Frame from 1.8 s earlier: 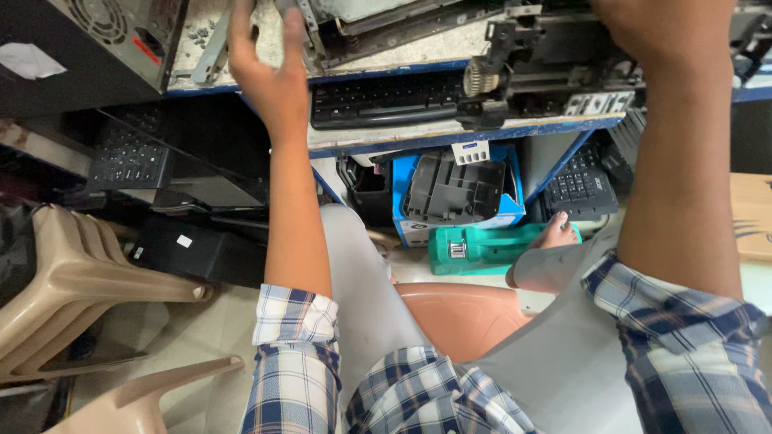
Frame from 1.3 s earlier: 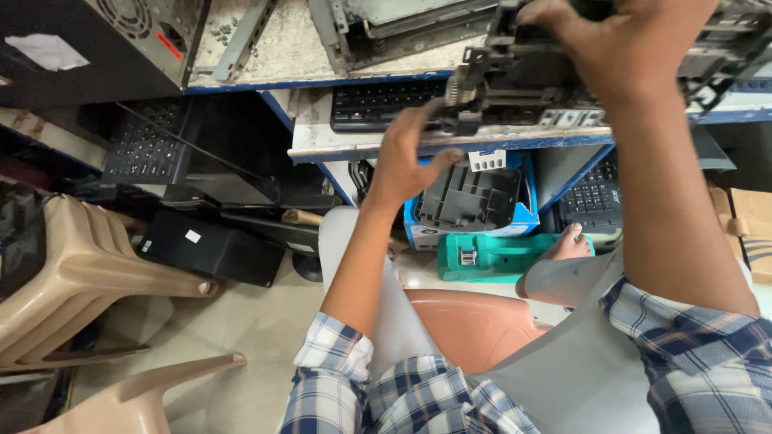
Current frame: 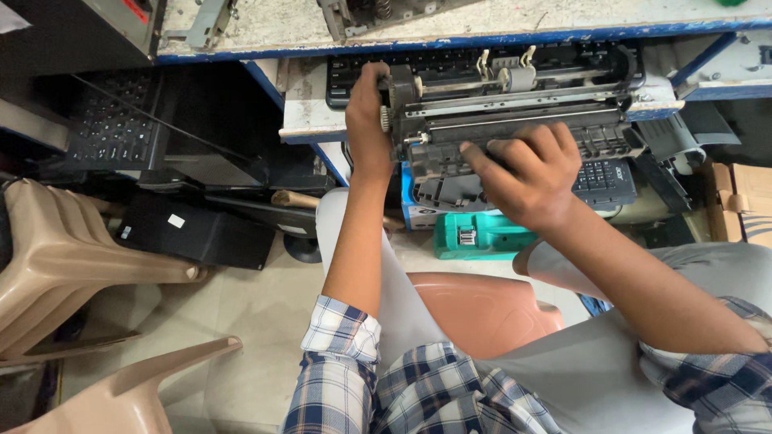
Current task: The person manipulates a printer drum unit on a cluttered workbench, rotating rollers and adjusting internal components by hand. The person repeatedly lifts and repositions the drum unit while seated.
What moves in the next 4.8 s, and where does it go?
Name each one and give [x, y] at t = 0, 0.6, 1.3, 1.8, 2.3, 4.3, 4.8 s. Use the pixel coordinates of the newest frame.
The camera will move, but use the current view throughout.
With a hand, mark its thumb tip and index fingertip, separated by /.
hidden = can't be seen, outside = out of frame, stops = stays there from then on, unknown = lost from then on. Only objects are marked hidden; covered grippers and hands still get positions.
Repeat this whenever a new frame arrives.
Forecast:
black printer roller assembly: [513, 111] [516, 115] [495, 114] [501, 123] [523, 115] [517, 108] [514, 111]
left hand: [397, 96]/[390, 70] [415, 154]/[374, 139] [449, 171]/[449, 167] [464, 178]/[461, 167] [451, 188]/[441, 187] unknown
right hand: [487, 166]/[464, 148] [481, 159]/[464, 137] [494, 185]/[476, 137] [512, 182]/[500, 142] [541, 152]/[527, 131] [543, 149]/[523, 125] [535, 152]/[519, 125]

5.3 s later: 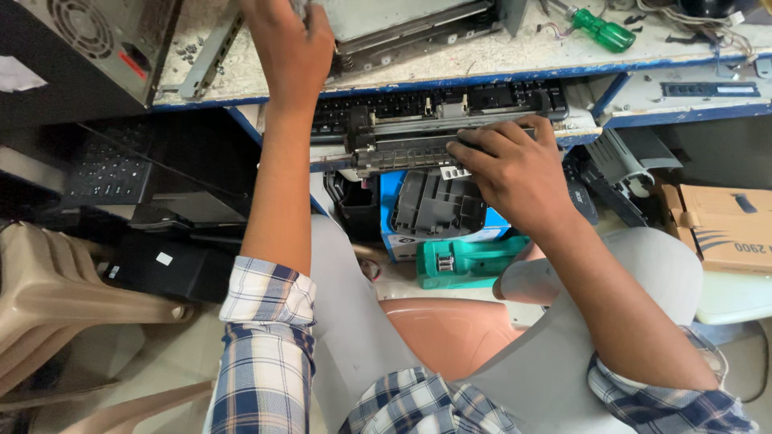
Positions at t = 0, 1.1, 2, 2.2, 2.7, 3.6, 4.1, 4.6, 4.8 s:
black printer roller assembly: [449, 133] [449, 148] [451, 150] [457, 153] [453, 149] [451, 149] [447, 150] stops
grey open printer chassis: [416, 27] [356, 70] stops
left hand: [313, 3]/outside [425, 206]/[431, 194] [438, 198]/[440, 193] [438, 200]/[443, 193] [437, 198]/[451, 195] [443, 204]/[449, 207] [434, 200]/[443, 197] [432, 203]/[448, 205] [430, 203]/[446, 203]
right hand: [473, 167]/[453, 147] [470, 191]/[449, 168] [436, 143]/[426, 130] [384, 98]/[377, 91] [371, 67]/[364, 61] [375, 169]/[350, 163] [367, 177]/[353, 175] stops

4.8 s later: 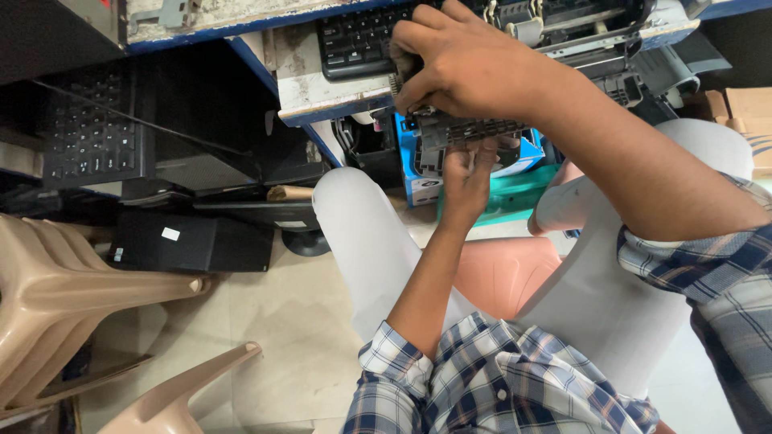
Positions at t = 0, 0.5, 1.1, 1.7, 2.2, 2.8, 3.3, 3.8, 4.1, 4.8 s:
black printer roller assembly: [521, 72] [522, 72] [516, 78] [522, 74] [542, 65] [552, 54] [552, 42] [571, 56] [569, 52] [579, 49]
left hand: [493, 139]/[506, 138] [492, 139]/[503, 136] [490, 140]/[502, 137] [488, 141]/[448, 126] [492, 127]/[428, 103] [496, 112]/[424, 86] [486, 110]/[436, 73] [454, 80]/[431, 57] [443, 77]/[435, 58] [431, 82]/[422, 60]
right hand: [428, 115]/[403, 114] [436, 107]/[406, 107] [435, 113]/[405, 117] [430, 105]/[413, 103] [439, 90]/[428, 79] [450, 78]/[444, 58] [468, 72]/[465, 67] [467, 60]/[466, 56] [476, 85]/[462, 67] [566, 114]/[532, 71]

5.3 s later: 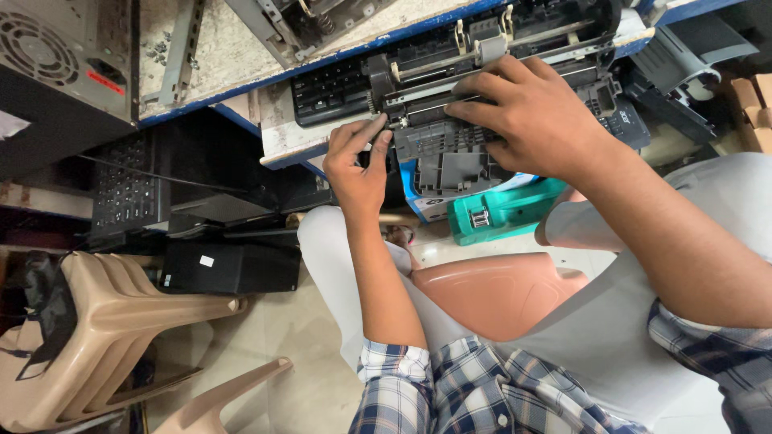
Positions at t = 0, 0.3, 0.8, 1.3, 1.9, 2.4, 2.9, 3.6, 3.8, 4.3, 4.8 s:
left hand: [391, 133]/[381, 114] [387, 130]/[380, 114] [387, 134]/[383, 118] [394, 138]/[391, 117] [392, 140]/[390, 115] [390, 131]/[385, 111] [390, 122]/[388, 111] stops
right hand: [498, 143]/[454, 109] [493, 141]/[451, 109] [487, 133]/[452, 109] [487, 134]/[454, 111] [483, 132]/[453, 113] [493, 134]/[457, 113] stops

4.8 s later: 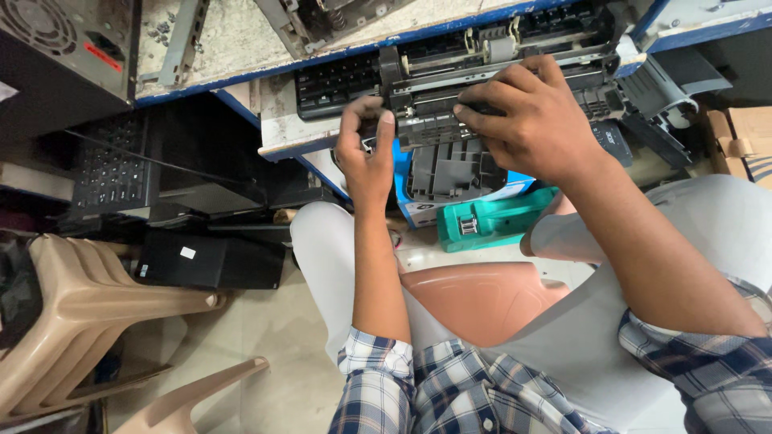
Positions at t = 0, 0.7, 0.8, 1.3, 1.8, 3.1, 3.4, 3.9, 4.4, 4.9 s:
black printer roller assembly: [497, 87] [500, 92] [497, 90] [497, 88] [495, 90] [487, 95] [497, 94] [503, 65] [484, 103] [496, 36]
left hand: [390, 116]/[380, 104] [401, 112]/[372, 97] [398, 110]/[370, 97] [379, 104]/[372, 104] [375, 107]/[372, 108] [453, 169]/[455, 144] [472, 133]/[484, 137] [473, 128]/[478, 152] [493, 69]/[481, 60] outside
right hand: [493, 135]/[461, 115] [497, 138]/[470, 105] [498, 139]/[478, 94] [495, 134]/[477, 99] [496, 133]/[477, 98] [488, 142]/[476, 95] [491, 159]/[482, 104] [623, 46]/outside [550, 90]/outside outside

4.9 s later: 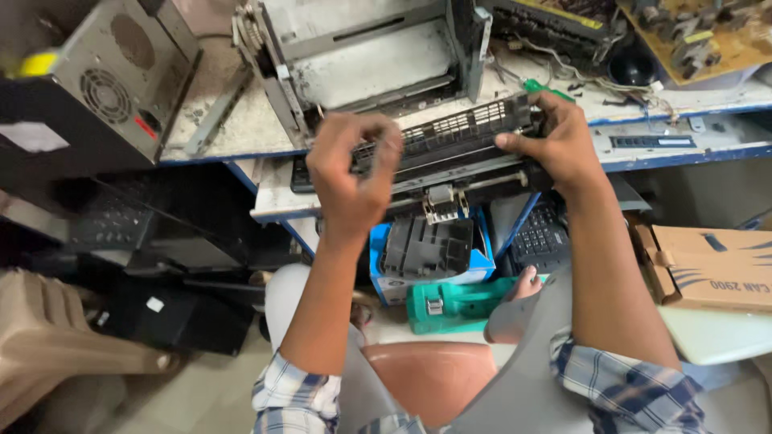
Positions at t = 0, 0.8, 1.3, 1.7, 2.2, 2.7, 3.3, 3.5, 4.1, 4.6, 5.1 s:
left hand: [403, 122]/[398, 123] [639, 228]/[630, 191] [334, 135]/[316, 104] [359, 139]/[355, 114] [360, 144]/[354, 122] [363, 146]/[355, 120] [366, 146]/[359, 124] [366, 147]/[358, 123] [367, 146]/[358, 123] [368, 148]/[360, 126] [369, 149]/[362, 129]
right hand: [497, 138]/[510, 105] [504, 133]/[518, 100] [513, 127]/[527, 96] [502, 128]/[518, 95] [491, 151]/[512, 111] [499, 139]/[524, 101] [497, 138]/[516, 102] [497, 135]/[521, 101] [498, 135]/[516, 104] stops

